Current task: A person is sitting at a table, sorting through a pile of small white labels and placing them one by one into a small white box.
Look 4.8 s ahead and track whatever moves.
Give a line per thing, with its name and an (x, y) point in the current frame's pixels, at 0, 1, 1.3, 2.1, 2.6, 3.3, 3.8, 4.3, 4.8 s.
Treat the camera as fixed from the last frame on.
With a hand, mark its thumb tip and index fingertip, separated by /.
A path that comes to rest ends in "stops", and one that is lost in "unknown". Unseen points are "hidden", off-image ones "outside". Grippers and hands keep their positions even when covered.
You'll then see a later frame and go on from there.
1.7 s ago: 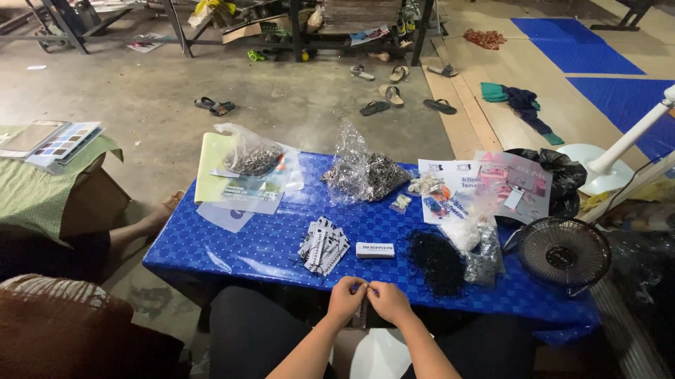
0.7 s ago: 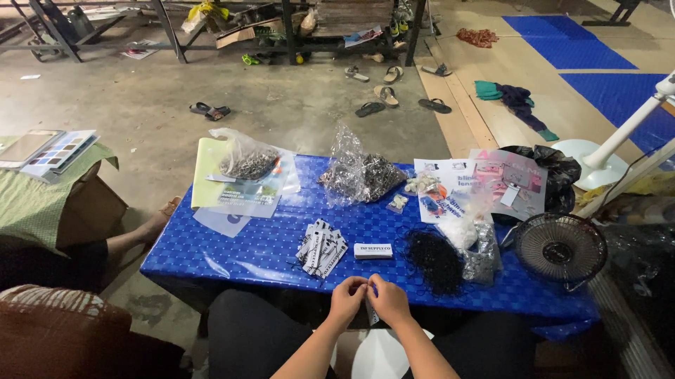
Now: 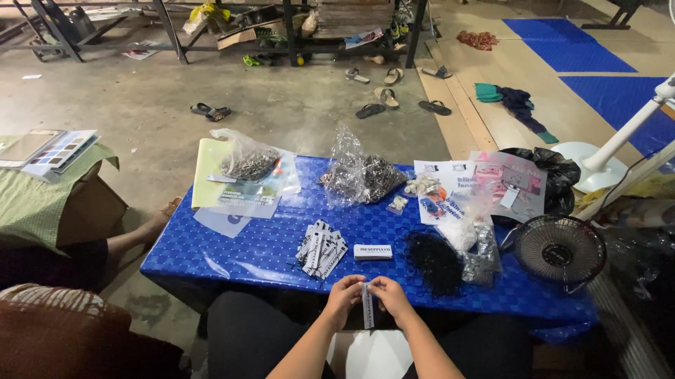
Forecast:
white printed label tag: (367, 306) (387, 293) (394, 287) (383, 292) (361, 297) (357, 301) (360, 300) (355, 286) (368, 289)
left hand: (363, 284)/(365, 279) (359, 284)/(366, 280) (358, 288)/(368, 290) (360, 280)/(362, 279) (363, 287)/(365, 280) (361, 281)/(366, 285) (366, 281)/(369, 283) (354, 273)/(357, 271) (361, 278)/(361, 276)
right hand: (368, 284)/(369, 290) (388, 271)/(389, 275) (399, 264)/(394, 267) (387, 272)/(387, 273) (381, 273)/(375, 282) (372, 287)/(370, 289) (380, 281)/(380, 286) (392, 273)/(387, 268) (366, 280)/(368, 286)

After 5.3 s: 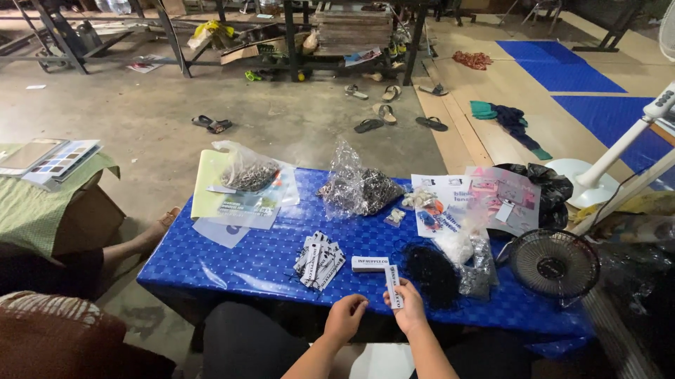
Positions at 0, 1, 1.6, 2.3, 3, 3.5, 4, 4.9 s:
white printed label tag: (393, 286) hidden (366, 322) (369, 291) (376, 283) (385, 279) (385, 279) (339, 259)
left hand: (365, 303)/(367, 304) (380, 316)/(377, 317) (361, 293)/(367, 293) (367, 301)/(369, 303) (375, 316)/(380, 320) (374, 317)/(379, 320) (370, 303)/(370, 290) (333, 277)/(333, 272)
right hand: (394, 287)/(393, 278) (373, 305)/(376, 308) (368, 313)/(372, 307) (375, 293)/(374, 278) (380, 290)/(377, 279) (388, 285)/(386, 276) (387, 289)/(388, 278) (384, 292)/(381, 289)

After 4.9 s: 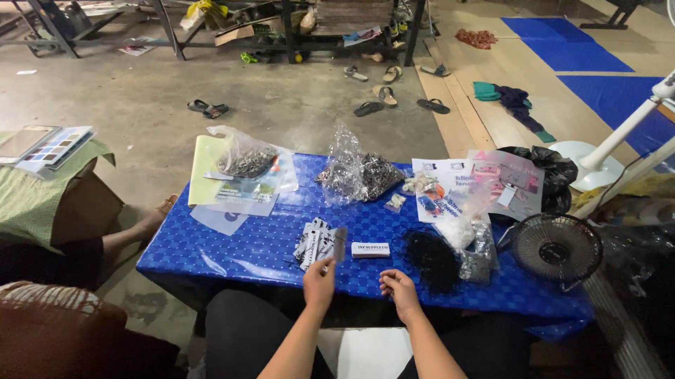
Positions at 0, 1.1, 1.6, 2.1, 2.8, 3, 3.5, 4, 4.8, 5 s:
white printed label tag: (339, 245) (325, 247) hidden hidden hidden hidden hidden hidden hidden hidden
left hand: (333, 263)/(332, 258) (322, 271)/(326, 256) (339, 280)/(347, 275) (362, 292)/(364, 274) (362, 290)/(364, 287) (358, 283)/(359, 283) (358, 291)/(357, 291) (353, 285)/(352, 283) (360, 260)/(360, 235) (357, 255)/(359, 241)
right hand: (384, 278)/(380, 275) (415, 272)/(418, 262) (417, 271)/(414, 269) (368, 283)/(363, 282) (365, 283)/(361, 284) (372, 281)/(366, 279) (406, 273)/(401, 269) (413, 266)/(412, 262) (397, 277)/(395, 271) (397, 276)/(396, 271)

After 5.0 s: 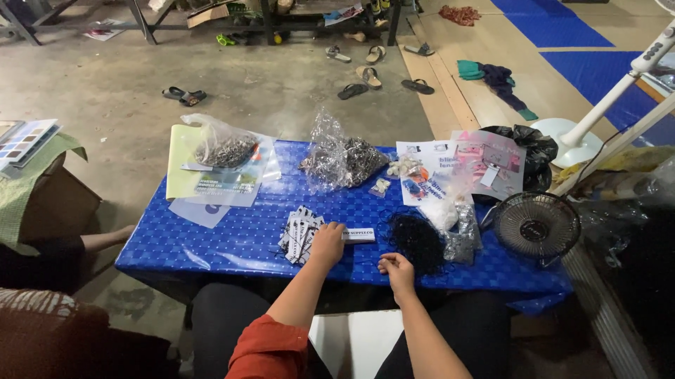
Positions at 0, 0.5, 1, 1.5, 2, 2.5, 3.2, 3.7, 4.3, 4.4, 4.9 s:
white printed label tag: (359, 234) (343, 224) (355, 295) (353, 293) (351, 292) (357, 302) (352, 296) (355, 296) (348, 284) stops
left hand: (342, 242)/(343, 228) (334, 235)/(330, 219) (346, 278)/(353, 274) (351, 276)/(347, 270) (348, 275)/(347, 268) (349, 276)/(354, 273) (351, 275)/(352, 269) (351, 274)/(353, 272) (348, 272)/(354, 271) (352, 279)/(355, 267) (353, 278)/(356, 262)
right hand: (382, 261)/(380, 256) (381, 262)/(379, 257) (380, 258)/(380, 255) (366, 265)/(371, 258) (352, 271)/(350, 267) (356, 275)/(352, 273) (356, 272)/(351, 271) (355, 273)/(349, 268) stops

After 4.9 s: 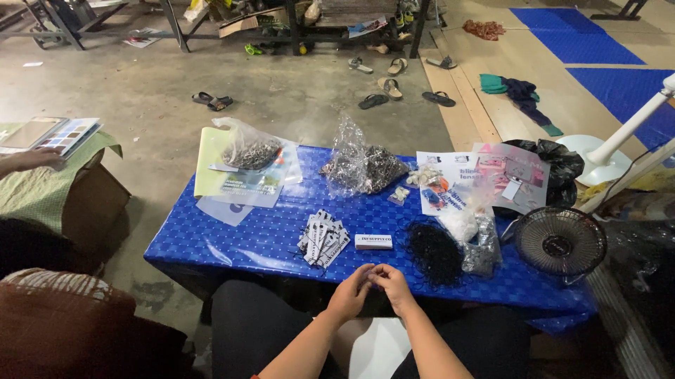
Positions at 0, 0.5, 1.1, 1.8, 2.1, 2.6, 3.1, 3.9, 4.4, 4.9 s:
white printed label tag: (368, 286) (366, 283) (366, 277) (346, 274) (341, 264) (341, 249) (343, 268) (363, 267) (388, 259) (393, 251)
left hand: (370, 282)/(374, 267) (368, 281)/(366, 272) (364, 277)/(361, 282) (344, 261)/(351, 272) (346, 256)/(346, 270) (343, 246)/(340, 234) (348, 265)/(347, 265) (357, 274)/(358, 284) (365, 287)/(362, 295) (364, 290)/(368, 290)
right hand: (368, 274)/(369, 276) (366, 278)/(369, 275) (370, 273)/(377, 272) (397, 265)/(402, 262) (403, 262)/(409, 261) (393, 262)/(397, 262) (377, 269)/(377, 272) (367, 273)/(365, 272) (393, 264)/(401, 261) (404, 262)/(408, 256)

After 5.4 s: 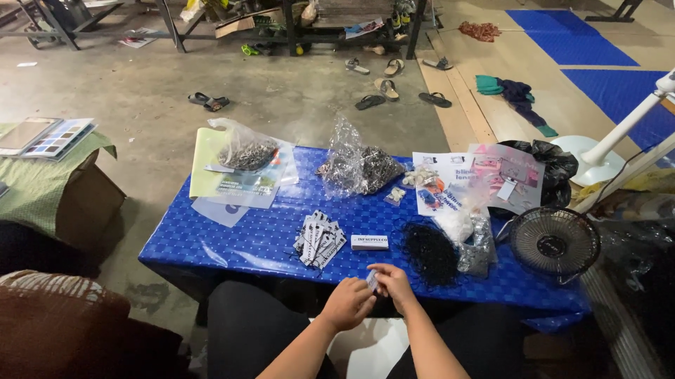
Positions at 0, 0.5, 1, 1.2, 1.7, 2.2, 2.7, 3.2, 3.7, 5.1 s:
white printed label tag: (372, 280) (357, 284) (360, 260) (368, 254) (355, 260) (330, 234) (337, 224) stops
left hand: (375, 299)/(370, 302) (348, 289)/(358, 279) (359, 287)/(364, 281) (360, 288)/(364, 289) (357, 286)/(357, 294) (361, 307)/(361, 310) (355, 309)/(358, 310) (357, 308)/(356, 305) (355, 306)/(354, 305) (361, 284)/(362, 286)
right hand: (376, 275)/(367, 267) (370, 281)/(372, 275) (371, 271)/(376, 270) (376, 267)/(381, 266) (365, 272)/(370, 270) (340, 254)/(339, 246) (374, 265)/(369, 263) (409, 267)/(408, 266) (412, 255)/(412, 254) (390, 262)/(389, 261)

